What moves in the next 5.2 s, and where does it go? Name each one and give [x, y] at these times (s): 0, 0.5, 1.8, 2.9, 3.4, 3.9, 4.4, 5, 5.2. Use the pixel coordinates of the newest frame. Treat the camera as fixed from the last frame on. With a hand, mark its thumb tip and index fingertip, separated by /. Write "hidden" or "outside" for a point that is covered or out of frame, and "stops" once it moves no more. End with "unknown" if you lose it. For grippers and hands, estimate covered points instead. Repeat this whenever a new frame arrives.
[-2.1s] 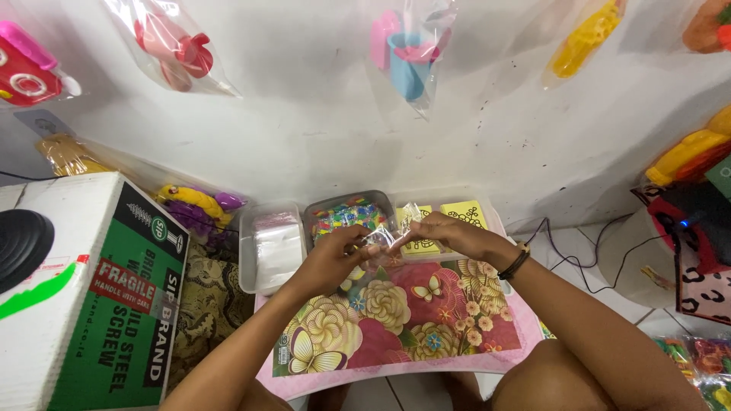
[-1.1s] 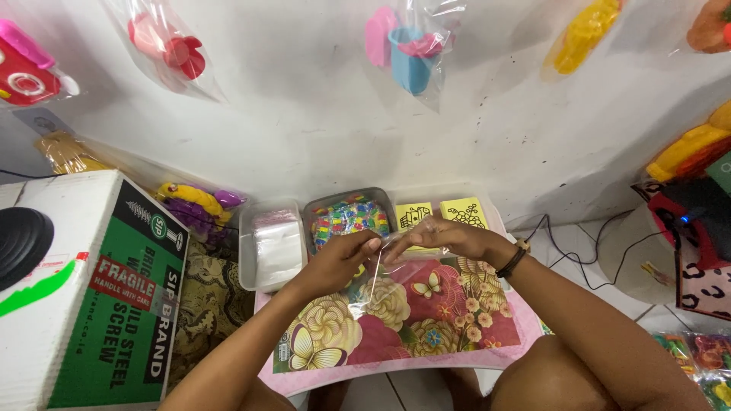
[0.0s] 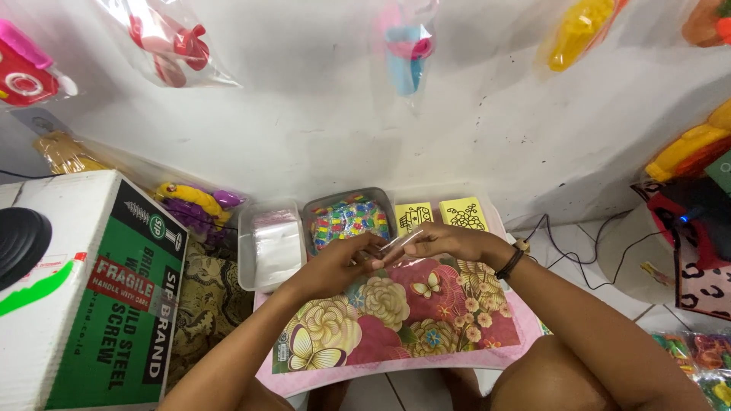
clear plastic bag: [395, 251] [397, 248] [390, 244] [383, 241] [380, 239] [376, 235] stops
left hand: [378, 261]/[385, 244] [379, 259]/[387, 245] [385, 282]/[383, 222] [388, 282]/[380, 211] [372, 270]/[376, 211] [375, 271]/[368, 211] [373, 269]/[361, 211] stops
right hand: [401, 245]/[416, 268] [401, 250]/[422, 269] [405, 248]/[383, 254] [402, 227]/[381, 232] [426, 193]/[405, 212] [448, 229]/[465, 219] [443, 225]/[461, 215] [431, 234]/[449, 243] [431, 232]/[448, 244]

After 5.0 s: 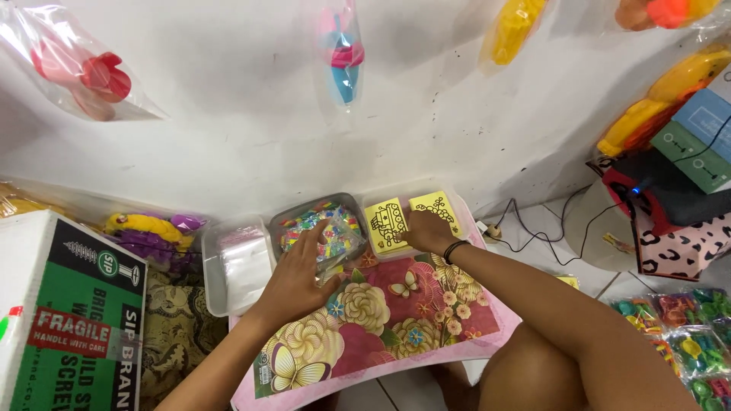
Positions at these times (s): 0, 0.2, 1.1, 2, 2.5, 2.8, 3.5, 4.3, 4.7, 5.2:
yellow tank picture card: [387, 224] [387, 224] [387, 224] [385, 202] [381, 195] [380, 196] [386, 188] [372, 216] [369, 225] [367, 229]
left hand: [340, 277]/[327, 220] [337, 276]/[325, 219] [335, 276]/[321, 221] [328, 280]/[319, 218] [329, 281]/[319, 219] [328, 281]/[319, 220] [311, 270]/[317, 217] [306, 260]/[313, 207] [307, 263]/[314, 210] [312, 268]/[320, 215]
right hand: [400, 232]/[417, 239] [399, 230]/[418, 240] [405, 232]/[417, 240] [401, 204]/[394, 192] [399, 202]/[397, 181] [398, 212]/[395, 156] [399, 197]/[411, 161] [391, 215]/[392, 208] [387, 222]/[386, 214] [386, 226]/[382, 219]

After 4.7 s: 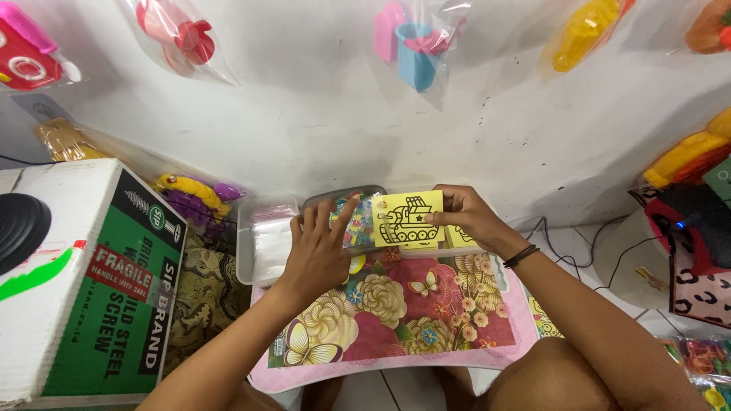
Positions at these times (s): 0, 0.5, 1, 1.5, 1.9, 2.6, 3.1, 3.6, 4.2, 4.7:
clear plastic bag: [361, 232] [361, 233] [363, 240] [363, 250] [358, 247] [361, 244] [358, 251] [361, 255] [369, 258] [372, 260]
yellow tank picture card: [408, 219] [405, 224] [403, 230] [398, 234] [392, 229] [405, 217] [398, 225] [392, 231] [383, 243] [383, 247]
left hand: [340, 248]/[355, 198] [344, 254]/[360, 203] [357, 264]/[370, 209] [380, 258]/[375, 208] [357, 241]/[359, 209] [354, 238]/[352, 209] [357, 237]/[355, 209] [360, 239]/[359, 209] [364, 239]/[362, 210] [369, 240]/[366, 211]
right hand: [425, 219]/[425, 211] [424, 223]/[421, 216] [420, 229]/[418, 223] [412, 231]/[422, 229] [414, 221]/[414, 195] [428, 201]/[427, 187] [422, 208]/[420, 194] [415, 216]/[413, 201] [408, 225]/[403, 215] [404, 234]/[401, 221]

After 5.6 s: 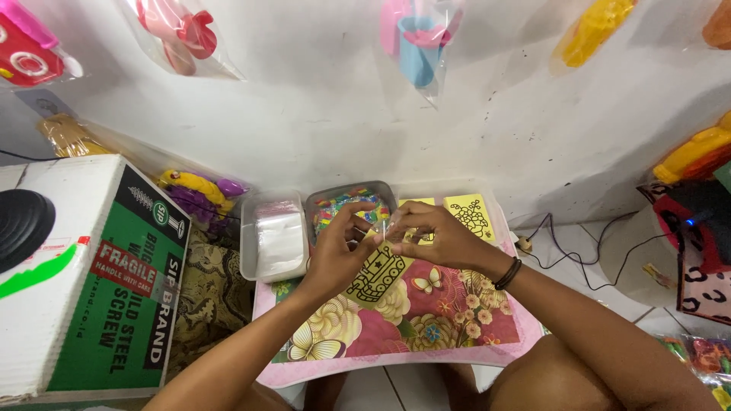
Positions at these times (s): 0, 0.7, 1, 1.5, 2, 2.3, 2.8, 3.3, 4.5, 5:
clear plastic bag: [377, 265] [402, 258] [406, 262] [388, 266] [385, 273] stops
yellow tank picture card: [377, 274] [400, 262] [404, 264] [384, 269] stops
left hand: [379, 238]/[373, 208] [366, 287]/[352, 272] [372, 305]/[367, 294] [365, 282]/[366, 268] [363, 282]/[366, 280] [368, 284]/[370, 277] [374, 284]/[376, 287] [372, 285]/[372, 289] [369, 282]/[370, 282] [370, 282]/[371, 282]
right hand: [392, 251]/[393, 243] [430, 248]/[430, 233] [432, 254]/[437, 238] [427, 247]/[429, 246] [419, 272]/[420, 259] [411, 274]/[415, 262] [416, 270]/[416, 264] stops

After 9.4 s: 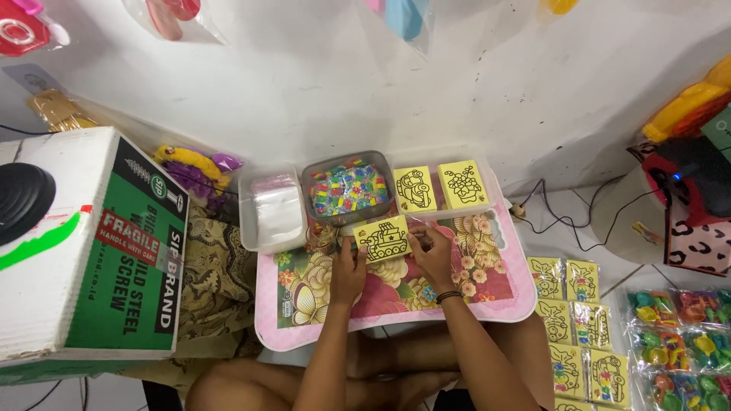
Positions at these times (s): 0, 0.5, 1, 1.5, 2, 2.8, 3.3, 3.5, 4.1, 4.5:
clear plastic bag: [386, 239] [384, 241] [386, 239] [384, 240] [385, 240] [383, 242] [376, 240] [377, 242] [366, 245] [369, 245]
yellow tank picture card: [383, 240] [381, 241] [382, 240] [380, 241] [382, 241] [380, 244] [373, 241] stops
right hand: [409, 235]/[409, 232] [409, 237]/[410, 233] [409, 235]/[410, 232] [407, 239]/[409, 234] [407, 238]/[409, 236] [402, 239]/[404, 237] [436, 229]/[431, 238] [411, 212]/[409, 210] [327, 185]/[350, 212] [338, 191]/[343, 201]

